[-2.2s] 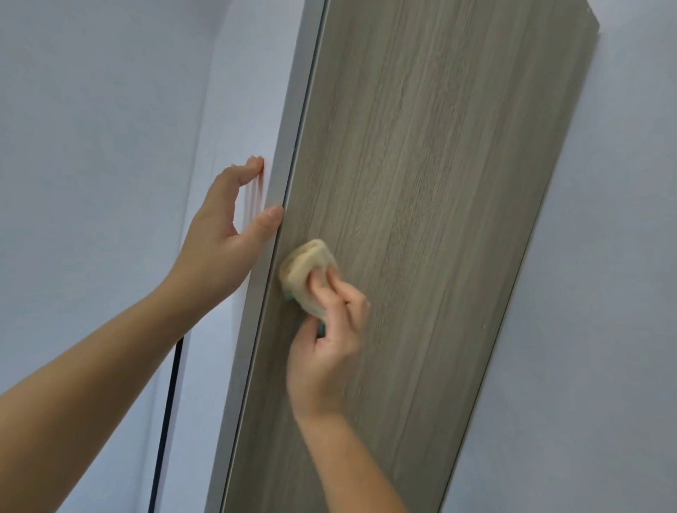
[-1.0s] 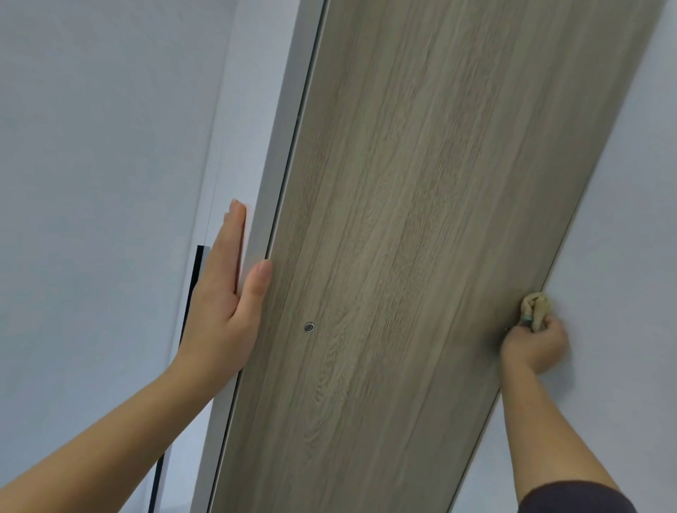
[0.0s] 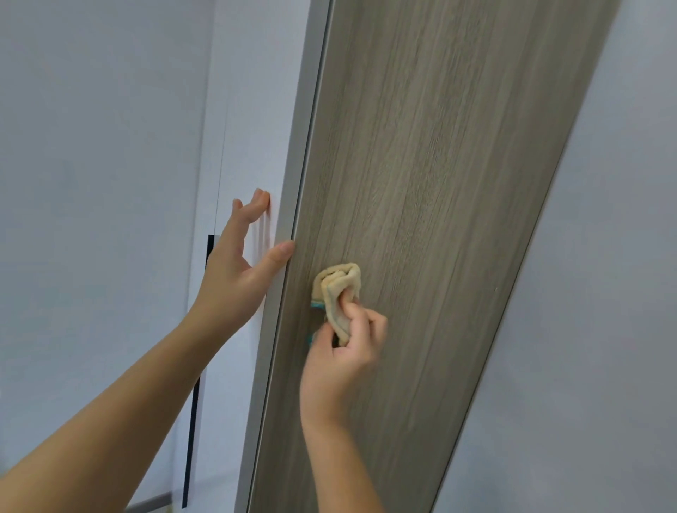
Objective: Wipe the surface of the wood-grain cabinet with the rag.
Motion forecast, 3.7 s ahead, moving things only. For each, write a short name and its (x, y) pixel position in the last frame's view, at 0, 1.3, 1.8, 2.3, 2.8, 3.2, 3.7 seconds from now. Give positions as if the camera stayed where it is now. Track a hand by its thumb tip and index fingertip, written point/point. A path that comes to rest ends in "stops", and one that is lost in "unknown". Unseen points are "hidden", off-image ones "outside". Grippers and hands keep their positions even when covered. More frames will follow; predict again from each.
yellow rag with teal trim: (335, 296) (508, 301) (409, 337) (276, 375) (412, 341) (490, 328) (483, 339)
left hand: (289, 240)/(272, 193) (279, 290)/(256, 245) (278, 292)/(260, 248) (270, 311)/(240, 264) (265, 340)/(243, 297) stops
right hand: (329, 319)/(334, 298) (502, 317)/(508, 308) (405, 353)/(413, 345) (270, 392)/(276, 387) (411, 361)/(418, 351) (489, 339)/(493, 334) (479, 353)/(484, 346)

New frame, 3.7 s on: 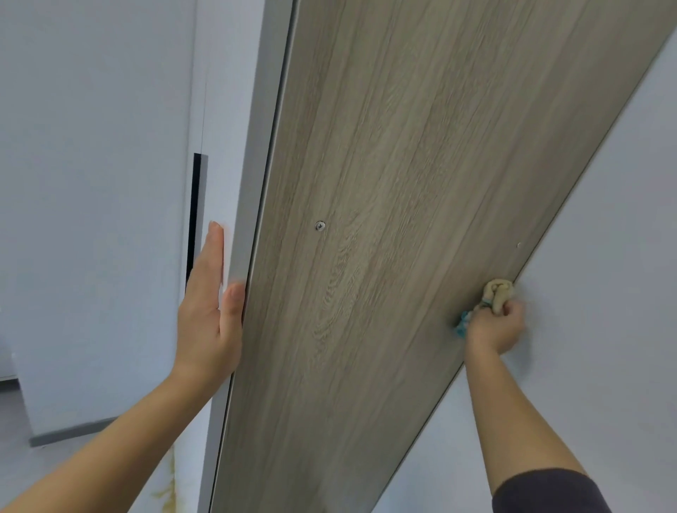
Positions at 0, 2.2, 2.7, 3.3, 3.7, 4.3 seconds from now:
yellow rag with teal trim: (493, 298) (483, 327) (349, 368) (250, 401) (434, 351) (472, 344)
left hand: (235, 274)/(218, 227) (244, 320)/(214, 274) (242, 325)/(216, 276) (227, 356)/(205, 311) (238, 349)/(212, 309) (240, 347)/(213, 315)
right hand: (486, 312)/(493, 306) (477, 336)/(486, 327) (341, 381)/(356, 382) (256, 412)/(260, 407) (430, 363)/(439, 359) (467, 351)/(474, 346)

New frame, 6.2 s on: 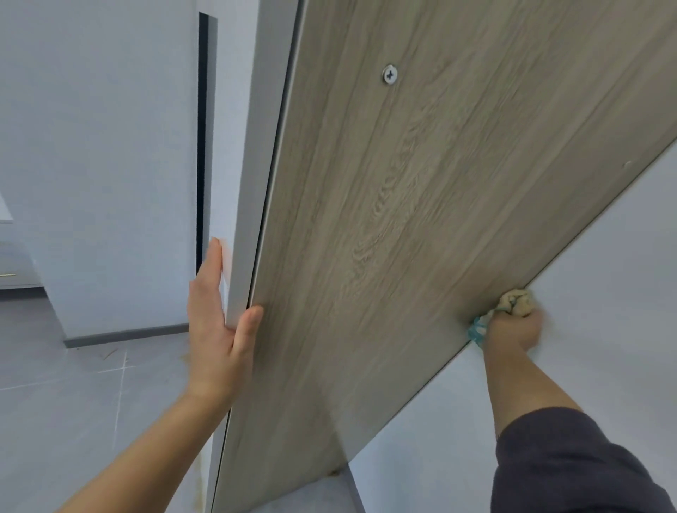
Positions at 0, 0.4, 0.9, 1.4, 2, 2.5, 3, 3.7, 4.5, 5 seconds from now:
yellow rag with teal trim: (509, 308) (401, 338) (259, 375) (410, 326) (497, 320) (427, 329) (235, 383) (438, 342) (469, 345) (397, 337)
left hand: (258, 293)/(221, 246) (256, 291)/(218, 243) (232, 334)/(211, 282) (236, 351)/(213, 323) (238, 372)/(214, 337) (231, 364)/(213, 341) (225, 358)/(221, 347) (236, 388)/(211, 362) (236, 391)/(209, 375) (235, 393)/(211, 378)
right hand: (500, 311)/(505, 308) (394, 340)/(411, 329) (258, 376)/(268, 360) (407, 337)/(424, 325) (498, 326)/(494, 323) (419, 336)/(419, 338) (249, 390)/(244, 383) (432, 351)/(429, 350) (461, 351)/(457, 345) (394, 346)/(388, 353)

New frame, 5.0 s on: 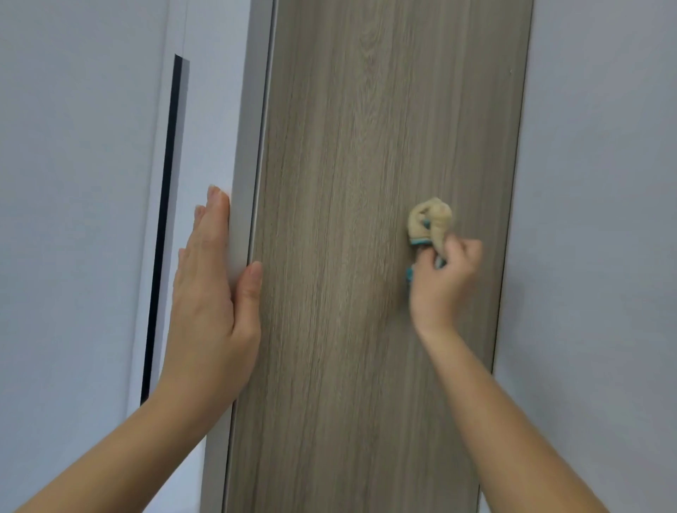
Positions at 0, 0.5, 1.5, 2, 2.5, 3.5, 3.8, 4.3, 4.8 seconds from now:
yellow rag with teal trim: (429, 228) (253, 338) (498, 302) (381, 326) (265, 428) (485, 358) (408, 390) outside (480, 321)
left hand: (253, 264)/(220, 188) (214, 296)/(207, 231) (244, 307)/(216, 236) (243, 308)/(216, 236) (222, 357)/(196, 292) (237, 363)/(203, 298) (236, 365)/(201, 301) (218, 384)/(209, 315) (235, 409)/(197, 342)
right hand: (431, 253)/(428, 257) (265, 338)/(258, 310) (492, 322)/(488, 316) (389, 355)/(390, 329) (290, 421)/(273, 395) (486, 375)/(491, 363) (411, 414)/(414, 394) outside/(228, 508) (479, 333)/(482, 326)

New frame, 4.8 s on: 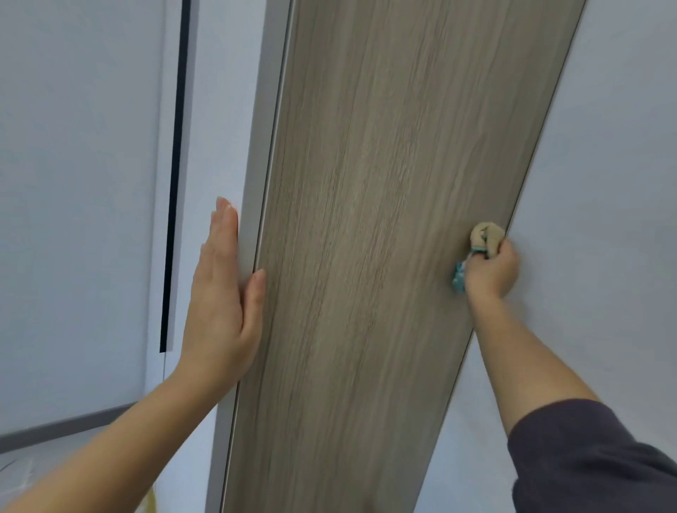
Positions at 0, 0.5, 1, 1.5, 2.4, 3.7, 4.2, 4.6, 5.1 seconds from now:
yellow rag with teal trim: (483, 244) (464, 303) (257, 376) (420, 323) (418, 350) (470, 347) (427, 370) (238, 475) (393, 406)
left hand: (257, 269)/(225, 203) (260, 269)/(228, 206) (248, 278)/(233, 214) (259, 314)/(216, 257) (259, 316)/(217, 262) (261, 342)/(214, 290) (263, 341)/(214, 290) (260, 342)/(213, 292) (252, 395)/(205, 349)
right hand: (481, 255)/(485, 250) (463, 314)/(466, 308) (268, 382)/(267, 362) (424, 342)/(425, 329) (418, 366)/(420, 356) (467, 358)/(473, 350) (426, 385)/(429, 375) (249, 476)/(248, 468) (397, 427)/(400, 412)

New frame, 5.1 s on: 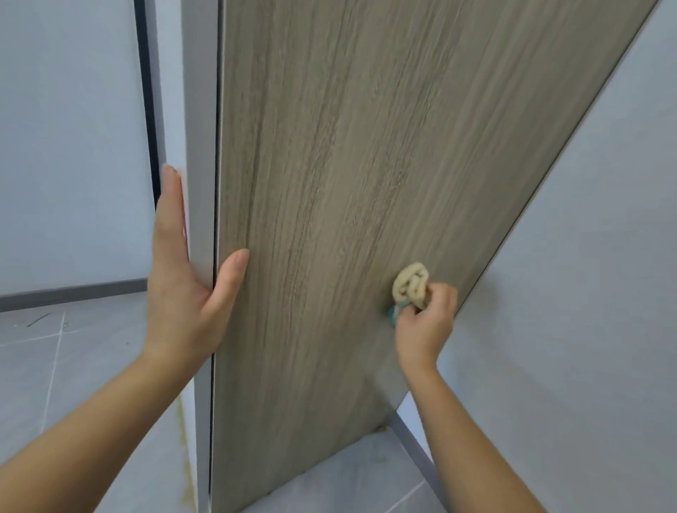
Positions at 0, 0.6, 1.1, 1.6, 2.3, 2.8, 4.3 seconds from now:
yellow rag with teal trim: (409, 289) (480, 279) (309, 348) (291, 421) (268, 501) outside (266, 346)
left hand: (240, 245)/(174, 179) (238, 245)/(171, 183) (238, 247)/(170, 183) (170, 387)/(167, 361) outside outside (224, 349)/(252, 359)
right hand: (410, 310)/(417, 295) (470, 292)/(486, 282) (308, 364)/(319, 359) (285, 412)/(298, 398) (274, 489)/(275, 483) outside (294, 330)/(291, 328)

